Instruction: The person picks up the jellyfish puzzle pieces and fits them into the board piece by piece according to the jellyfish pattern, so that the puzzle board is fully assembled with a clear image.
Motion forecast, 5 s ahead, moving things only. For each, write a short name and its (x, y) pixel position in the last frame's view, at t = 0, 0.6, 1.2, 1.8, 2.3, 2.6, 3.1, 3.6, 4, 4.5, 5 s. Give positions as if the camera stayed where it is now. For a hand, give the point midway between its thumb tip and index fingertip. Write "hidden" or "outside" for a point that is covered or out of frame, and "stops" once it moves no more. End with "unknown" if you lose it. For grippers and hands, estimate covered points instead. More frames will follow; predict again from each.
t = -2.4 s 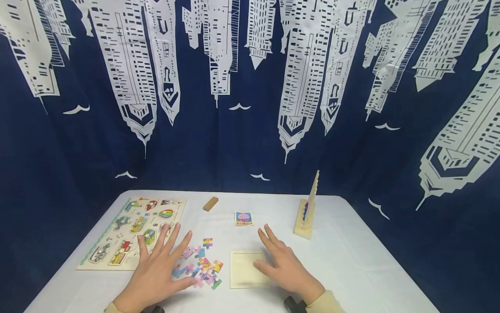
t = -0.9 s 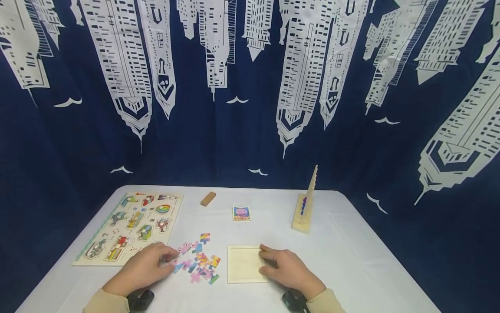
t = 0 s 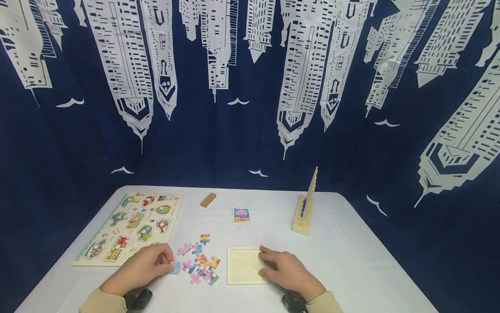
light blue corner puzzle piece with pink patch: (176, 268) (186, 259) (198, 255) (241, 253) (257, 257) (257, 258) (257, 258) (257, 254) stops
left hand: (177, 265) (190, 255) (204, 256) (246, 254) (261, 258) (259, 262) (259, 262) (259, 257) (259, 256) (230, 227) (176, 230)

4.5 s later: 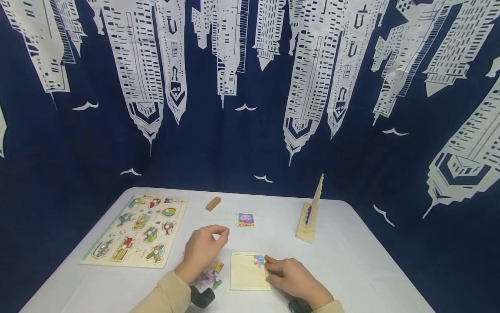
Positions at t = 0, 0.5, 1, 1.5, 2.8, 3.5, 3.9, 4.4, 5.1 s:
pink jellyfish face puzzle piece: (189, 252) (189, 252) (189, 252) (188, 251) (185, 253) (187, 251) (189, 250) (196, 250) (225, 256)
left hand: (234, 231) (181, 233) (190, 248) (193, 250) (192, 250) (192, 246) (195, 244) (202, 246) (229, 251)

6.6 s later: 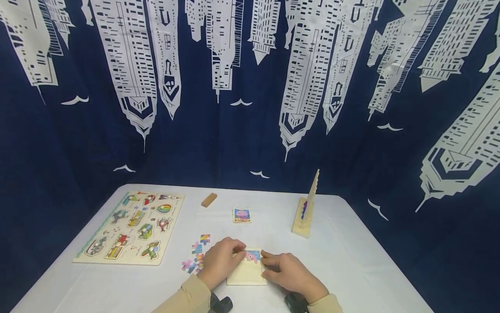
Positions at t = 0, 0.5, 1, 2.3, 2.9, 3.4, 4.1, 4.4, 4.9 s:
blue corner puzzle piece with teal edge: (198, 248) (198, 248) (198, 248) (198, 248) (198, 248) (197, 249) (193, 250) (191, 251) (188, 249)
left hand: (251, 252) (258, 258) (257, 259) (180, 225) (193, 239) (200, 246) (196, 246) stops

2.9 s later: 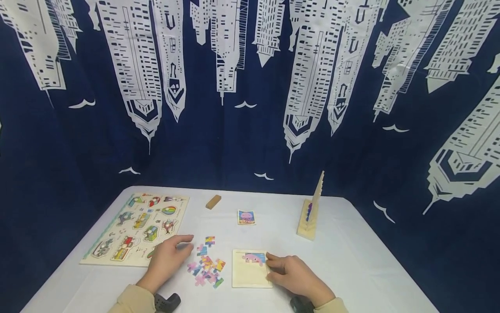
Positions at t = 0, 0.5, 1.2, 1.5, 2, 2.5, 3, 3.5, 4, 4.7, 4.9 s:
blue corner puzzle piece with teal edge: (202, 250) (202, 251) (198, 253) (196, 253) (193, 252) (192, 251) (197, 253) (214, 250) (239, 255) stops
left hand: (198, 241) (205, 248) (201, 248) (201, 250) (200, 250) (199, 249) (202, 251) (219, 248) (243, 251) (247, 256) (250, 258)

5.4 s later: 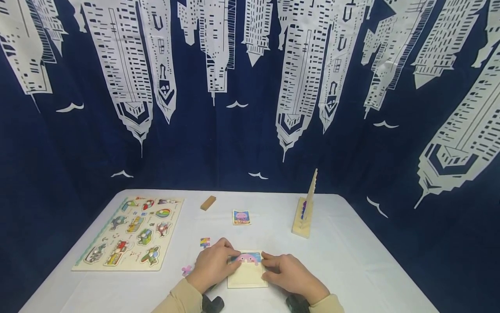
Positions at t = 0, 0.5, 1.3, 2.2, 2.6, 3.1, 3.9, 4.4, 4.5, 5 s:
left hand: (247, 259) (247, 259) (245, 252) (182, 237) (185, 241) (198, 264) (198, 265) (194, 256) (192, 254) (192, 266)

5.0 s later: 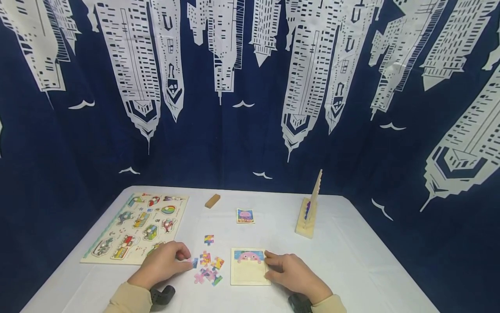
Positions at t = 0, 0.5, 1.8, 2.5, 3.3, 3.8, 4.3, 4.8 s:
pink and dark blue puzzle piece: (192, 263) (192, 262) (232, 264) (260, 266) stops
left hand: (196, 262) (195, 257) (235, 256) (261, 261) (262, 261) (252, 242) (203, 254) (211, 273)

